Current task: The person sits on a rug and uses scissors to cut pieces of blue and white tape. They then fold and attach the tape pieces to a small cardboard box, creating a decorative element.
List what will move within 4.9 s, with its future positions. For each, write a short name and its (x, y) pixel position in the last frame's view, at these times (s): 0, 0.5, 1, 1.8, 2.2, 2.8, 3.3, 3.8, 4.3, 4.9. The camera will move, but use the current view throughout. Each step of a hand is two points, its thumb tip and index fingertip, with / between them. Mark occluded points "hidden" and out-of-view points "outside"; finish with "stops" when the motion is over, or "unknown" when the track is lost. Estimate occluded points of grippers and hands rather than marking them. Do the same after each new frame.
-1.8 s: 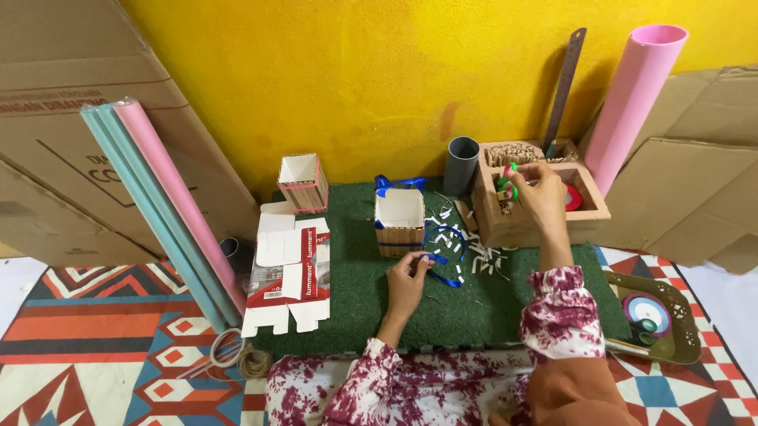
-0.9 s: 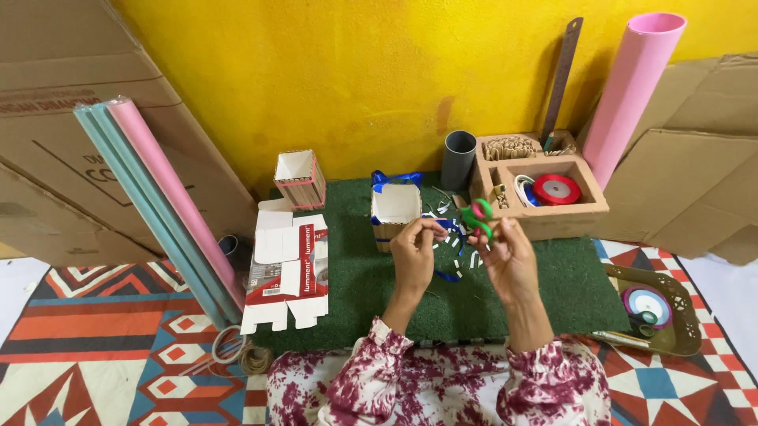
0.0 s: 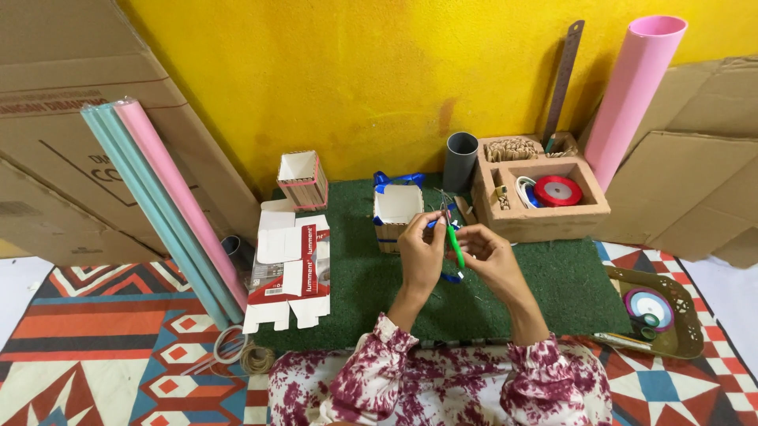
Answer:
green-handled scissors: (451, 234) (473, 233) (463, 228) (465, 229) (460, 235) stops
left hand: (441, 220)/(446, 216) (445, 193)/(440, 196) (452, 205)/(446, 207) (447, 203)/(442, 208) (444, 206)/(439, 211) (449, 208)/(442, 211) stops
right hand: (450, 256)/(454, 232) (464, 252)/(469, 223) (457, 251)/(459, 226) (459, 248)/(459, 226) (457, 252)/(448, 231) stops

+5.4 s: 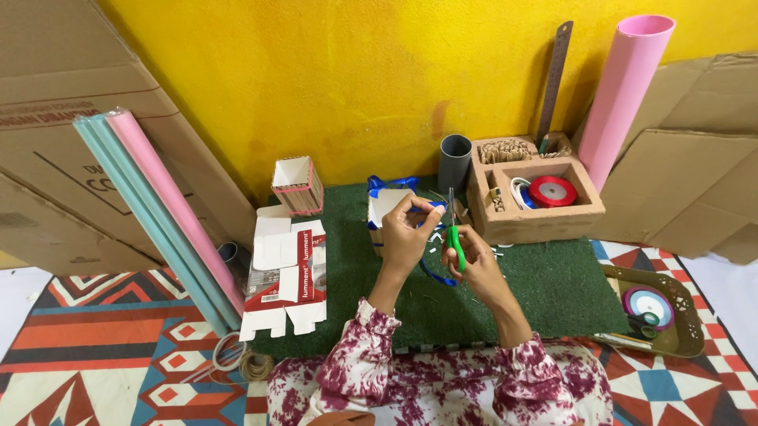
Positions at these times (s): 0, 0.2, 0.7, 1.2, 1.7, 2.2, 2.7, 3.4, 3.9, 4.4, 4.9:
loose blue ribbon strip: (432, 275) (431, 272) (423, 257) (427, 250) (419, 243) (419, 243) (416, 241) (444, 222) stops
red ribbon spool: (552, 192) (552, 192) (552, 192) (552, 192) (552, 192) (552, 192) (552, 192) (552, 192) (543, 177) (545, 173) (556, 170)
left hand: (441, 210)/(433, 213) (436, 208)/(429, 210) (401, 213)/(422, 222) (423, 237)/(444, 246) (400, 245)/(399, 248) (398, 233)/(379, 207) (386, 226)/(369, 221) (462, 213)/(458, 207) (525, 167)/(526, 168) (524, 177)/(518, 170) (536, 178)/(526, 172)
right hand: (444, 249)/(442, 235) (442, 253)/(444, 239) (457, 269)/(465, 251) (446, 239)/(441, 237) (454, 230)/(454, 230) (451, 233)/(455, 228) (448, 252)/(441, 247) (476, 227)/(474, 220) (543, 183)/(545, 178) (538, 189)/(541, 180) (547, 184)/(548, 178)

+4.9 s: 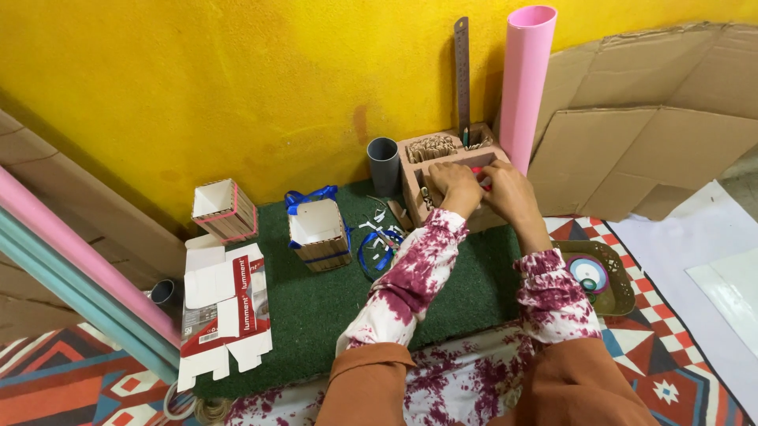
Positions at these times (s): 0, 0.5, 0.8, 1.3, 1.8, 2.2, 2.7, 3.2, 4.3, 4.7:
red ribbon spool: (483, 178) (490, 179) (491, 183) (493, 188) (494, 191) (469, 196) (386, 213) stops
blue ribbon spool: hidden hidden hidden hidden (461, 174) (440, 185) (373, 237) (360, 255) (348, 288) (348, 288)
left hand: (467, 186)/(458, 180) (469, 178)/(473, 180) (473, 182)/(471, 185) (472, 183)/(469, 186) (446, 163)/(445, 163) (431, 174)/(436, 158) (340, 226)/(346, 219) (311, 233)/(316, 228) (332, 258)/(340, 254) (352, 276)/(346, 246)
right hand: (480, 190)/(480, 183) (488, 188)/(485, 182) (484, 187)/(482, 182) (488, 182)/(486, 178) (486, 188)/(483, 182) (454, 178)/(453, 159) (388, 235)/(387, 224) (364, 261)/(378, 237) (351, 255)/(341, 248) (355, 248)/(351, 248)

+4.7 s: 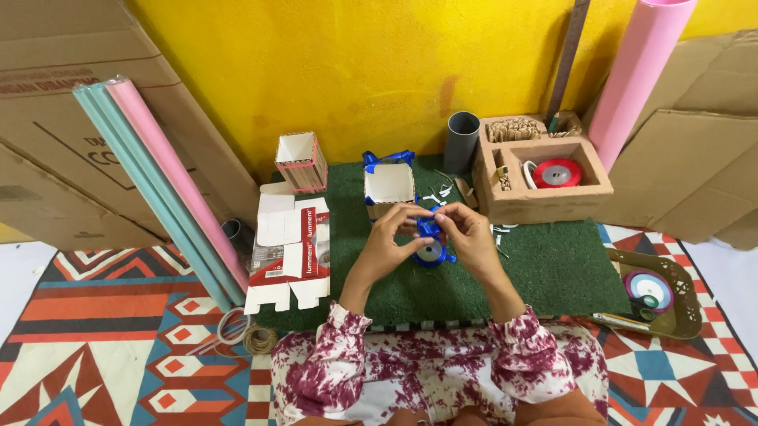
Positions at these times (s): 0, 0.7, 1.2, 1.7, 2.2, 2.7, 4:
green-handled scissors: (486, 225) (486, 225) (486, 225) (486, 225) (486, 225) (486, 225) (469, 220)
folded blue ribbon bow: (428, 226) (428, 214) (429, 209) (427, 203) (427, 200) (418, 198) (421, 204)
left hand: (433, 239)/(432, 212) (421, 214)/(427, 215) (436, 218)/(433, 215) (434, 211)/(430, 218) (432, 205)/(426, 211) (423, 202)/(418, 212) (422, 212)/(417, 215)
right hand: (435, 217)/(432, 216) (432, 223)/(429, 222) (435, 216)/(431, 218) (436, 211)/(431, 211) (446, 206)/(441, 202) (471, 245)/(478, 242) (487, 241)/(477, 216)

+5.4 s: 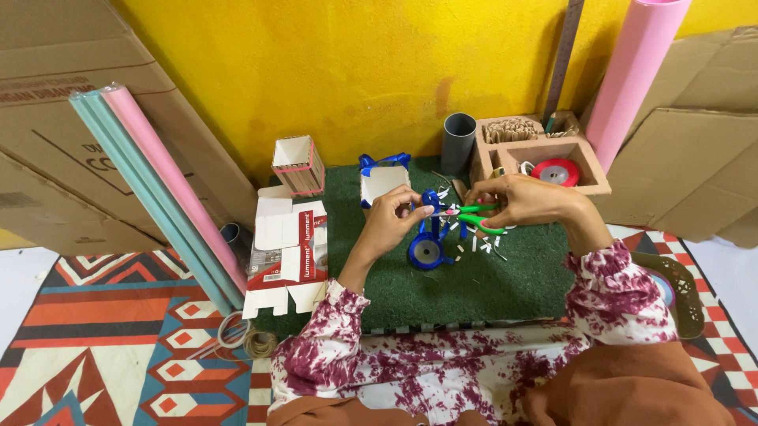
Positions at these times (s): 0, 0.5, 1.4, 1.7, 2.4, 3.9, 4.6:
green-handled scissors: (464, 213) (467, 214) (462, 210) (463, 210) (465, 240) (440, 257) (440, 257)
folded blue ribbon bow: (430, 200) (429, 201) (431, 197) (430, 197) (420, 201) (412, 214) (393, 192)
white tape roll: (526, 169) (526, 169) (526, 169) (526, 169) (526, 169) (526, 169) (399, 176)
left hand: (430, 211)/(427, 211) (431, 211)/(426, 211) (432, 207)/(429, 206) (432, 206)/(428, 206) (422, 208)/(416, 216) (419, 218)/(413, 223) (398, 197)/(395, 200)
right hand: (485, 228)/(469, 211) (485, 230)/(473, 211) (483, 225)/(474, 211) (480, 223)/(470, 211) (470, 259)/(481, 243) (485, 194)/(485, 188) (401, 185)/(403, 185)

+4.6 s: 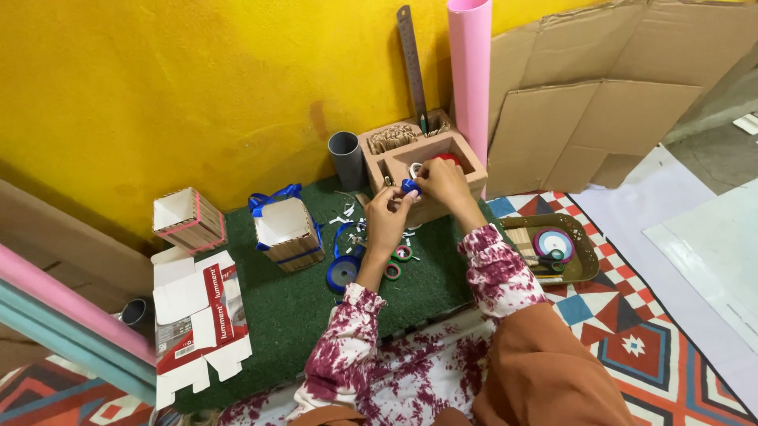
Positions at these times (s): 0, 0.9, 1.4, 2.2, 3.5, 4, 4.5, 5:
green-handled scissors: (393, 258) (393, 258) (393, 258) (393, 258) (393, 258) (393, 258) (476, 255) (487, 246)
folded blue ribbon bow: (410, 188) (404, 248) (423, 247) (427, 249) hidden hidden hidden hidden
white tape roll: (418, 172) (470, 233) (464, 257) (463, 275) (468, 347) (462, 358) (467, 309) (468, 303)
left hand: (416, 193)/(411, 197) (410, 255)/(404, 257) (432, 254)/(426, 258) (421, 247)/(410, 249) (453, 239)/(437, 247) (451, 240)/(456, 235) (443, 238)/(442, 238) (439, 237)/(437, 239)
right hand: (414, 180)/(417, 180) (508, 194)/(502, 193) (494, 237)/(491, 232) (485, 248)/(483, 242) (451, 246)/(454, 239) (461, 237)/(458, 235) (484, 276)/(494, 265) (496, 278)/(503, 250)

